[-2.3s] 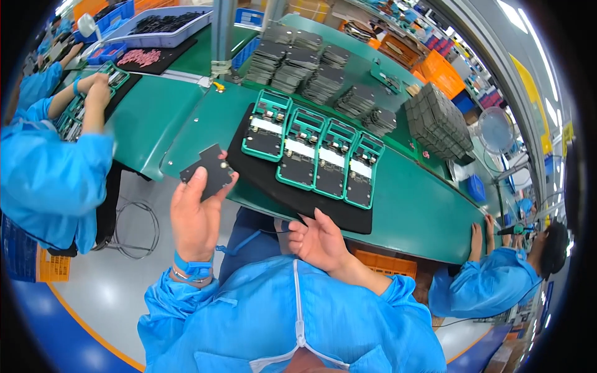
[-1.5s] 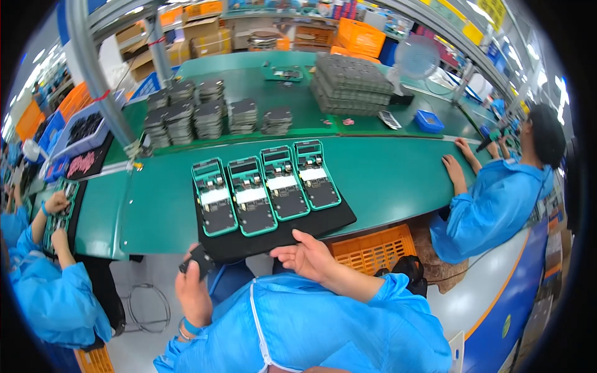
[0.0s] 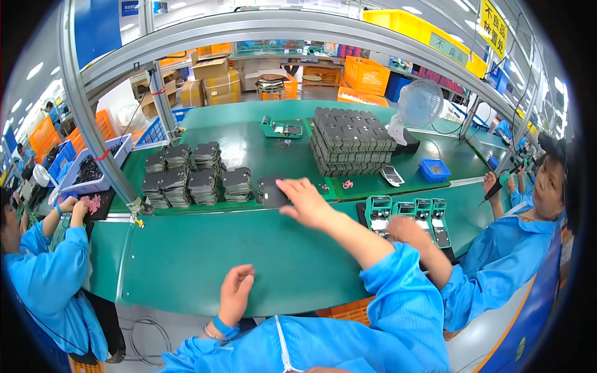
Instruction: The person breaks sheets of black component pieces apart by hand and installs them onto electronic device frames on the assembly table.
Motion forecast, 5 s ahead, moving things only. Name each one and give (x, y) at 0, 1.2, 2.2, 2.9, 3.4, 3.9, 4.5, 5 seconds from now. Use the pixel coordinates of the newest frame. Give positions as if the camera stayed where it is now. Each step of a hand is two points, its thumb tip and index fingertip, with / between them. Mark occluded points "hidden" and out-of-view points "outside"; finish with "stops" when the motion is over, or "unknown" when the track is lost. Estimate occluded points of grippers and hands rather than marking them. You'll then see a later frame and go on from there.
sheet of black component pieces: (353, 128) (346, 132) (339, 150) (340, 169) (349, 185) (348, 95) (350, 89) (334, 112)
left hand: (252, 280)/(252, 270) (236, 299)/(233, 288) (315, 193)/(322, 199) (320, 179)/(324, 177) (317, 180)/(323, 180) (314, 81)/(320, 90) (312, 62)/(321, 78) (302, 42)/(298, 47)
right hand: (283, 215)/(278, 186) (384, 155)/(384, 141) (362, 180)/(375, 173) (389, 164)/(395, 164) (384, 162)/(378, 159) (384, 79)/(385, 80) (385, 65)/(390, 81) (367, 80)/(373, 87)

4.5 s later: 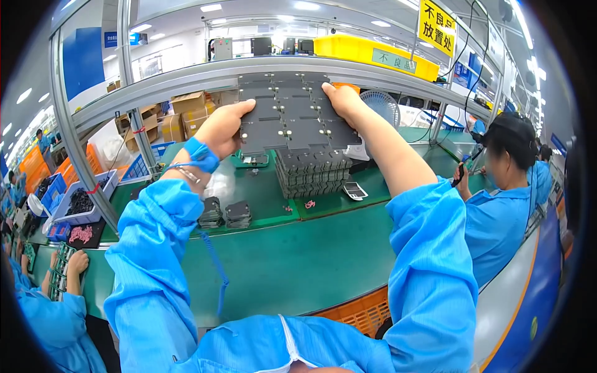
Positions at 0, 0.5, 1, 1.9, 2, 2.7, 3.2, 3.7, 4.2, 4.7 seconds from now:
sheet of black component pieces: (294, 112) (285, 134) (363, 169) (312, 104) (309, 103) (310, 98) (304, 104) (364, 170) (367, 131) (306, 96)
strip of black component pieces: hidden (289, 79) (277, 81) (301, 271) stops
strip of black component pieces: hidden hidden hidden hidden hidden hidden hidden (306, 88) (287, 175) (292, 258)
left hand: (250, 97)/(261, 109) (246, 77)/(243, 82) (241, 82)/(241, 86) (276, 264)/(265, 268) (277, 244)/(268, 248) (261, 79)/(262, 83) (263, 74)/(264, 80) (282, 96)/(283, 100) (237, 177)/(241, 179) (260, 228)/(253, 231)
right hand: (323, 85)/(332, 98) (310, 101)/(319, 106) (378, 129)/(391, 135) (332, 75)/(342, 92) (330, 73)/(341, 91) (331, 74)/(343, 91) (333, 79)/(342, 95) (374, 129)/(391, 137) (391, 98)/(402, 114) (330, 72)/(338, 87)

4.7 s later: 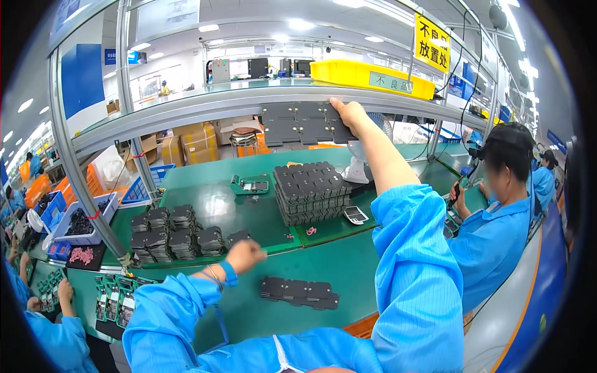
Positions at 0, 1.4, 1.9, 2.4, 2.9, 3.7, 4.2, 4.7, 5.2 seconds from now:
sheet of black component pieces: (306, 124) (310, 115) (306, 116) (306, 117) (307, 113) (294, 110) (302, 112) (298, 142) (293, 274)
left hand: (263, 256)/(256, 259) (271, 103)/(264, 116) (264, 102)/(266, 122) (266, 100)/(266, 122) (267, 98)/(272, 107) (253, 100)/(249, 110) (266, 97)/(260, 114) (270, 128)/(270, 138) (267, 275)/(261, 285)
right hand: (329, 99)/(338, 113) (328, 98)/(336, 109) (332, 90)/(333, 109) (336, 92)/(337, 106) (332, 93)/(334, 104) (322, 92)/(321, 101) (328, 90)/(333, 100) (332, 120)/(324, 125) (320, 254)/(321, 255)

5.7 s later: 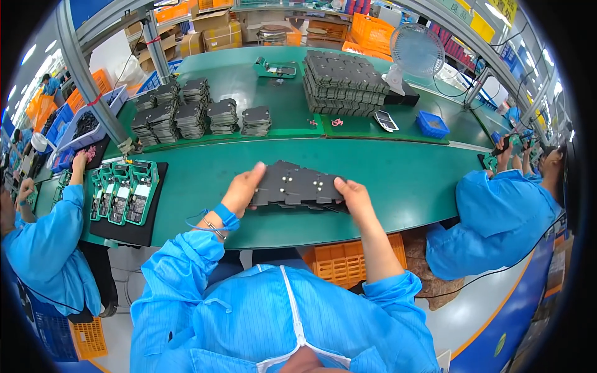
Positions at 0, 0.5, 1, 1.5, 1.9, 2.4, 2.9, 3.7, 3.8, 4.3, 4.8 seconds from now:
black tray with four green device frames: (126, 198) (126, 198) (126, 198) (128, 199) (129, 197) (207, 197) (219, 189) stops
sheet of black component pieces: (298, 185) (284, 186) (284, 179) (251, 208) (280, 194) (300, 188) (322, 203) (308, 195) (319, 199) (319, 201) (337, 206)
left hand: (266, 169)/(265, 183) (258, 185)/(257, 187) (189, 244)/(173, 233) (154, 242)/(148, 231) (151, 233)/(151, 222) (269, 242)/(273, 233) (304, 204)/(304, 188) (286, 197)/(287, 186) (288, 199)/(288, 189) (294, 205)/(291, 195) (318, 216)/(315, 207)
right hand: (337, 177)/(331, 188) (303, 210)/(289, 212) (294, 203)/(295, 186) (276, 218)/(273, 203) (303, 210)/(305, 192) (324, 203)/(327, 189) (342, 216)/(350, 187) (323, 212)/(340, 197) (329, 211)/(344, 199) (330, 208)/(344, 199) (372, 194)/(381, 192)

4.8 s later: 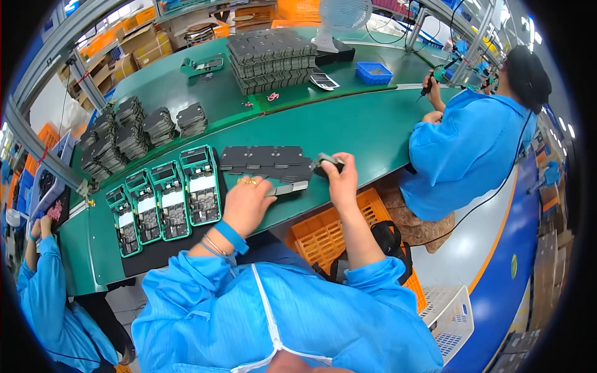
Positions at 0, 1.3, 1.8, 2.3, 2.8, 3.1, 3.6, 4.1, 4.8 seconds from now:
sheet of black component pieces: (291, 186) (282, 195) (284, 191) (279, 193) (262, 197) (261, 197) (259, 196) (255, 192) (222, 207)
left hand: (275, 201)/(269, 194) (271, 205)/(259, 196) (269, 205)/(257, 198) (278, 221)/(271, 208) (268, 214)/(237, 176) (264, 219)/(242, 179) (262, 216)/(248, 184) (266, 213)/(248, 190) (220, 197)/(225, 200)
right hand: (324, 165)/(333, 160) (285, 204)/(295, 183) (284, 199)/(294, 181) (282, 196)/(284, 178) (281, 186)/(266, 176) (282, 184)/(264, 175) (275, 188)/(265, 178) (267, 179)/(265, 171) (246, 213)/(211, 192)

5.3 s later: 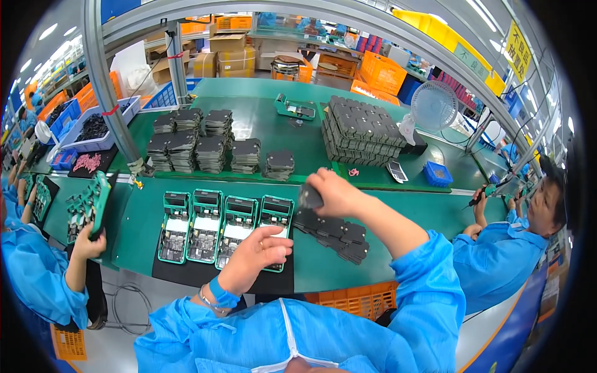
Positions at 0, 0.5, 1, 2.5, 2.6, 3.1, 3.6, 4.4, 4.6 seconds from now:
sheet of black component pieces: (311, 197) (307, 168) stops
strip of black component pieces: (334, 242) (334, 242) (334, 242) (351, 253) (351, 257) (334, 258) (348, 259) (343, 260) (350, 252)
strip of black component pieces: (331, 227) (331, 227) (331, 227) (352, 248) (352, 254) (334, 254) (347, 256) (344, 256) (353, 248)
left hand: (282, 249)/(282, 232) (256, 277)/(252, 251) (269, 287)/(265, 260) (335, 259)/(340, 245) (332, 264)/(341, 251) (308, 269)/(300, 258) (334, 277)/(326, 270) (330, 264)/(323, 255) (329, 256)/(320, 252)
right hand: (318, 211)/(309, 186) (311, 182)/(307, 161) (322, 239)/(325, 203) (383, 243)/(390, 231) (366, 253)/(380, 230) (347, 259)/(358, 242) (372, 246)/(385, 243) (343, 265)/(356, 250) (347, 254)/(361, 243)

